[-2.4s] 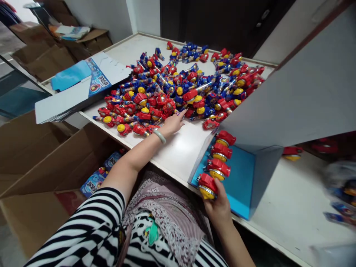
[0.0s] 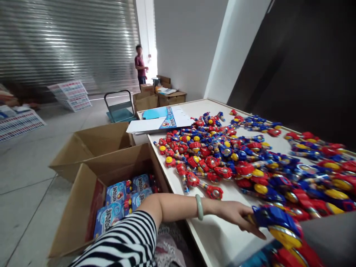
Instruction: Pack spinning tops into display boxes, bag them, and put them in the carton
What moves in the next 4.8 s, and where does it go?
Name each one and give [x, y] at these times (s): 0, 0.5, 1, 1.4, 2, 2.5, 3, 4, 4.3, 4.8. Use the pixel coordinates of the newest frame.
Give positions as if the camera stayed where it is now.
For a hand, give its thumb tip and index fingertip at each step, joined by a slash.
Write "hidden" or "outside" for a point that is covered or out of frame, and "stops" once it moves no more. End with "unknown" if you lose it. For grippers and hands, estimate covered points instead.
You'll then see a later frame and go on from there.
blue spinning top: [278, 225] [277, 223] [296, 219] hidden outside outside outside outside stops
left hand: [266, 250]/[253, 230] [266, 253]/[256, 233] outside/[274, 247] outside outside outside outside [270, 207]/[274, 198] [254, 191]/[268, 185] [311, 237]/[293, 206]

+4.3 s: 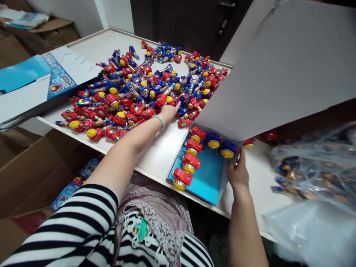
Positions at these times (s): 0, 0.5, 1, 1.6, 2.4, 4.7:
blue spinning top: hidden [191, 107] [230, 159] [208, 155] stops
blue spinning top: hidden hidden [183, 115] [182, 111] [237, 172] [228, 166]
left hand: [172, 111]/[179, 102] [194, 120]/[186, 107] [179, 122]/[176, 121] [168, 124]/[168, 122] [205, 154]/[211, 150] [167, 93]/[153, 72]
right hand: [228, 159]/[239, 146] [195, 142]/[218, 119] [219, 162]/[240, 155] [206, 162]/[208, 148] [230, 173]/[237, 163] [208, 180]/[222, 170]

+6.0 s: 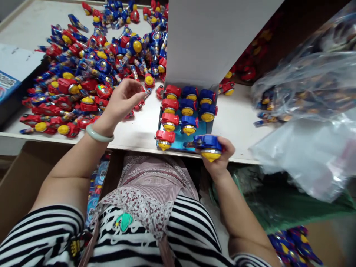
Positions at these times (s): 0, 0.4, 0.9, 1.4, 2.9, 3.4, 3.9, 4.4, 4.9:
blue spinning top: [208, 147] [186, 142] [188, 144] stops
red spinning top: hidden [124, 111] [131, 113] [176, 90] [206, 128] [207, 129] [209, 129] [209, 129] [210, 126]
red spinning top: hidden hidden hidden hidden [132, 103] [229, 122] [224, 147] [208, 149] [212, 149]
left hand: [148, 96]/[143, 88] [116, 119]/[112, 114] [120, 115]/[122, 113] [157, 104]/[162, 114] [129, 93]/[134, 97] [189, 105]/[191, 111] [188, 145]/[195, 136] [188, 145]/[193, 137] [187, 123]/[193, 121]
right hand: [196, 149]/[218, 137] [185, 147]/[189, 133] [202, 140]/[202, 128] [162, 103]/[189, 48] [205, 137]/[209, 119] [210, 131]/[251, 101] [210, 151]/[231, 141] [206, 155]/[207, 141] [206, 126]/[202, 121]

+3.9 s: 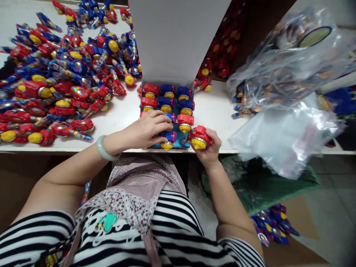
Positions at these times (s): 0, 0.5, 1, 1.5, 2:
blue display box with lid: [167, 108] [167, 108] [167, 108] [167, 108] [179, 112]
red spinning top: [200, 138] [186, 142] [189, 140] stops
left hand: [167, 139]/[174, 130] [167, 138]/[172, 131] [165, 117]/[172, 116] [126, 25]/[133, 26] [143, 79]/[145, 65]
right hand: [190, 143]/[206, 132] [187, 147]/[185, 133] [184, 120]/[180, 115] [235, 39]/[223, 43] [211, 88]/[207, 65]

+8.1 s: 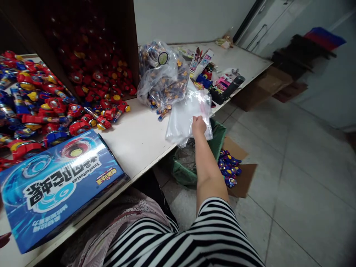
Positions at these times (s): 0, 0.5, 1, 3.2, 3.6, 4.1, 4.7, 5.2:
blue display box with lid: [62, 185] [62, 185] [62, 185] [62, 185] [70, 170] [82, 169] [92, 169] [92, 169]
clear plastic bag: [188, 119] [172, 119] [71, 83] hidden [42, 103] [51, 107] [61, 111] [56, 114]
right hand: [195, 117]/[195, 120] [149, 102]/[147, 102] [27, 215]/[39, 219] unknown

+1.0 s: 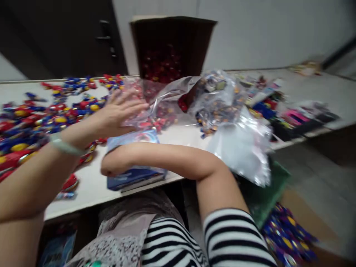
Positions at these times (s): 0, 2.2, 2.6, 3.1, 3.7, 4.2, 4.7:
blue display box with lid: [135, 163] [135, 163] [135, 153] [138, 156] [140, 159] stops
clear plastic bag: [159, 100] hidden [129, 107] [132, 110] [135, 114] [132, 115] [130, 115]

